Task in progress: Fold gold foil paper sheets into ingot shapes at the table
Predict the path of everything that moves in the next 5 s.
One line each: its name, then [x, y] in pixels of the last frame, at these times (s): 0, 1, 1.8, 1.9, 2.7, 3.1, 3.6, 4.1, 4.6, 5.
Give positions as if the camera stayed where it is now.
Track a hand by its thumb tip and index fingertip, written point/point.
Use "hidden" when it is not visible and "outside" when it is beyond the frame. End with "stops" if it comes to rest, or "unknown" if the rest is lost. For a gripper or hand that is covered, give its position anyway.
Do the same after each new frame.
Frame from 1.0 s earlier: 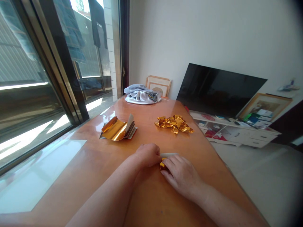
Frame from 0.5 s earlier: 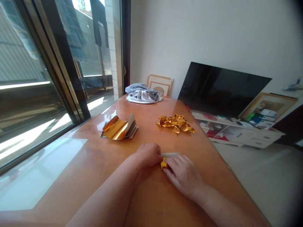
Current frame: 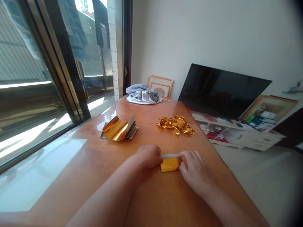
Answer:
gold foil paper sheet with pale backing: [170, 162] [167, 161] [166, 159] [167, 159] [166, 159] [165, 159] [166, 159] [166, 160] [169, 160] [170, 160]
left hand: [161, 161]/[158, 160] [159, 160]/[161, 160] [157, 163]/[160, 163] [159, 164]/[160, 163] [159, 159]/[160, 161] [158, 157]/[159, 160] [161, 159]/[159, 159] [160, 159]/[160, 158] [162, 158]/[165, 161] [163, 159]/[167, 161]
right hand: [185, 163]/[181, 160] [166, 170]/[168, 169] [169, 165]/[168, 168] [170, 164]/[168, 168] [171, 161]/[173, 167] [171, 162]/[173, 166] [171, 162]/[173, 166] [172, 163]/[169, 164] [173, 166]/[168, 163] [175, 166]/[172, 166]

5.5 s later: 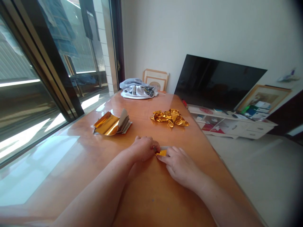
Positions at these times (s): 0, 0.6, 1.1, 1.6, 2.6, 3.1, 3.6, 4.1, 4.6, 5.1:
gold foil paper sheet with pale backing: [162, 152] [167, 154] [170, 153] [169, 152] [165, 151] [166, 152] [168, 152] stops
left hand: [156, 151]/[159, 152] [157, 151]/[158, 154] [165, 153]/[160, 155] [167, 155]/[161, 155] [166, 153]/[162, 154] [164, 153]/[162, 154] [166, 154]/[164, 157] [164, 155]/[170, 154] stops
right hand: [166, 162]/[158, 160] [179, 154]/[173, 156] [182, 157]/[179, 156] [178, 155]/[171, 156] [171, 151]/[167, 150] [169, 152]/[173, 152] [176, 151]/[178, 156] [177, 152]/[176, 156] [176, 153]/[175, 156] [175, 151]/[174, 155]

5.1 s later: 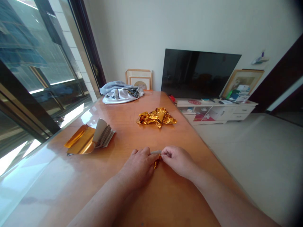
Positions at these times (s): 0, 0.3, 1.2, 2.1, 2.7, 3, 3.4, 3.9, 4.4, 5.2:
left hand: [153, 163]/[159, 160] [153, 163]/[155, 167] [153, 162]/[157, 161] [151, 164]/[153, 164] [151, 163]/[151, 165] [153, 165]/[154, 170] [158, 177]/[158, 172] [164, 175]/[161, 174] [162, 171]/[159, 174] [159, 165]/[157, 170]
right hand: [164, 156]/[164, 160] [163, 156]/[164, 160] [162, 158]/[162, 160] [166, 155]/[163, 155] [160, 156]/[159, 158] [163, 158]/[163, 158] [166, 159]/[167, 158] [174, 168]/[169, 171] [176, 172]/[170, 172] [169, 165]/[173, 171]

